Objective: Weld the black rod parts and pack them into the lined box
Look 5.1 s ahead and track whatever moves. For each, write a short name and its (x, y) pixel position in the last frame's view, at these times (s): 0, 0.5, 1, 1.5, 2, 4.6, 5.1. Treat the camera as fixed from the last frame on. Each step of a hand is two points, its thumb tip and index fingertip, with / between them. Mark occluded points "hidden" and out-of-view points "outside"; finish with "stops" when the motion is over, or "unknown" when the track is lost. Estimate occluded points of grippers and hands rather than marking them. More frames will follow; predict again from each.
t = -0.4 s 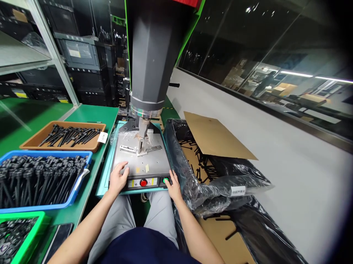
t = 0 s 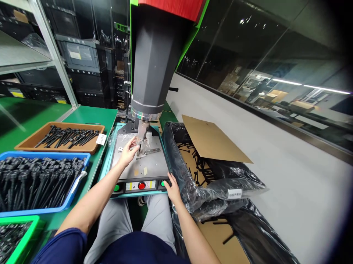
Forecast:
black plastic rod: (138, 149) (138, 149) (139, 147) (141, 146) (141, 156) hidden hidden
left hand: (139, 146)/(135, 137) (139, 141)/(137, 137) (138, 139)/(136, 135) (138, 141)/(135, 136) (140, 159)/(138, 152) unknown
right hand: (166, 181)/(167, 173) (151, 157)/(150, 156) (141, 139)/(142, 135) (141, 137)/(142, 136) (147, 158)/(151, 155) unknown

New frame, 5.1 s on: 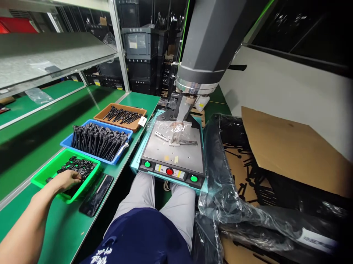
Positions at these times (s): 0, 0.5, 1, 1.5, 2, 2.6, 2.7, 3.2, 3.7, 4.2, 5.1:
black plastic rod: hidden (276, 248) (170, 178) (164, 174) (161, 176) (170, 169) (175, 170) (180, 144) (177, 131) stops
small black plastic cap: hidden (129, 161) (156, 162) (157, 161) (159, 161) (173, 160) (177, 157) (186, 136) (181, 124) stops
clear plastic film: (174, 128) (174, 128) (174, 128) (174, 128) (174, 128) (174, 128) (174, 128) (171, 124) (165, 121) (161, 121) (164, 124)

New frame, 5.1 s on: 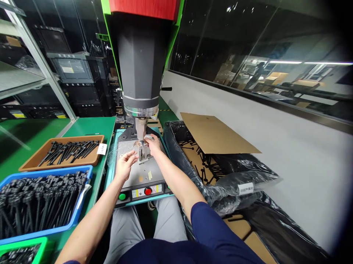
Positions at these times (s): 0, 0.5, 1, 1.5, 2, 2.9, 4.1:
clear plastic film: (126, 150) (132, 150) (134, 150) (133, 150) (135, 150) (137, 141) (137, 145)
left hand: (136, 155)/(135, 152) (136, 162)/(135, 159) (131, 163)/(129, 164) (120, 162)/(119, 159) (126, 157)/(123, 154) (126, 129)/(124, 126) (144, 144)/(144, 138)
right hand: (145, 137)/(150, 134) (149, 135)/(147, 136) (152, 145)/(150, 144) (147, 149)/(146, 147) (152, 137)/(150, 137) (155, 146)/(155, 145) (149, 145)/(150, 142)

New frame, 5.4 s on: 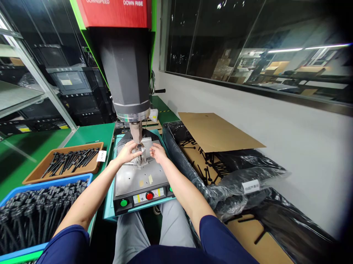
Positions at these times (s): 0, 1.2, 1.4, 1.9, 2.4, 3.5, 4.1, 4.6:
black plastic rod: (140, 156) (140, 156) (140, 156) (140, 156) (140, 156) hidden (141, 154) (149, 159)
small black plastic cap: (139, 147) (139, 147) (139, 147) hidden hidden hidden (140, 146) (151, 155)
clear plastic film: (137, 149) (133, 152) (133, 152) (133, 152) (133, 152) (130, 151) (126, 149) (129, 152)
left hand: (142, 152)/(142, 146) (123, 194)/(115, 184) (122, 199)/(117, 187) (122, 201)/(117, 188) (121, 194)/(117, 188) (144, 169)/(140, 157) (138, 166)/(137, 152) (140, 169)/(140, 156)
right hand: (152, 147)/(153, 144) (173, 186)/(175, 176) (174, 189)/(176, 176) (173, 190)/(176, 176) (172, 187)/(176, 177) (172, 179)/(172, 176) (138, 148)/(137, 145) (147, 157)/(149, 153)

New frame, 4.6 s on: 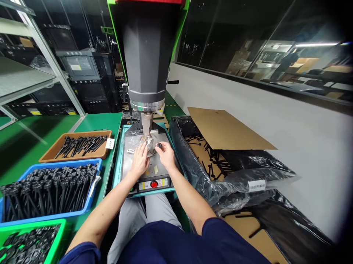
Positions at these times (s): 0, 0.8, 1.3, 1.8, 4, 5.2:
black plastic rod: (157, 150) (145, 175) (132, 187) (3, 207) hidden hidden
black plastic rod: hidden hidden hidden hidden (250, 252) (148, 199)
small black plastic cap: (159, 146) (146, 169) (131, 176) outside hidden hidden
small black plastic cap: hidden hidden hidden hidden (125, 179) (138, 183)
left hand: (148, 158)/(149, 146) (146, 184)/(146, 183) (131, 196)/(133, 192) (12, 209)/(12, 207) (124, 181)/(122, 178) (136, 184)/(135, 184)
right hand: (156, 147)/(158, 144) (142, 177)/(147, 169) (129, 187)/(131, 174) (133, 186)/(135, 179) (244, 237)/(245, 252) (151, 202)/(152, 204)

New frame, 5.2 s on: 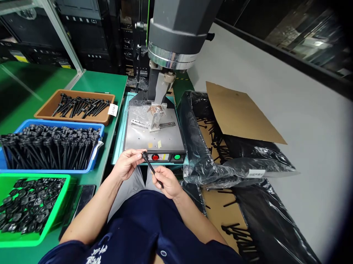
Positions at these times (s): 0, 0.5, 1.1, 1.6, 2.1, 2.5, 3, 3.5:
black plastic rod: (153, 170) (155, 170) (155, 168) (164, 132) (157, 126) (153, 117) stops
small black plastic cap: (144, 154) (149, 153) (154, 149) (165, 122) (156, 114) (155, 108) stops
clear plastic film: (146, 114) (146, 114) (146, 114) (148, 112) (144, 114) (143, 110) (141, 108) (141, 111)
left hand: (142, 155)/(140, 154) (148, 156)/(151, 152) (157, 152)/(159, 149) (163, 129)/(168, 118) (158, 123)/(165, 110) (156, 122)/(164, 109) stops
right hand: (156, 173)/(155, 174) (158, 173)/(156, 173) (160, 148)/(154, 151) (167, 116)/(167, 119) (159, 116)/(158, 109) (159, 109)/(159, 104) (158, 105)/(156, 103) (161, 107)/(161, 102)

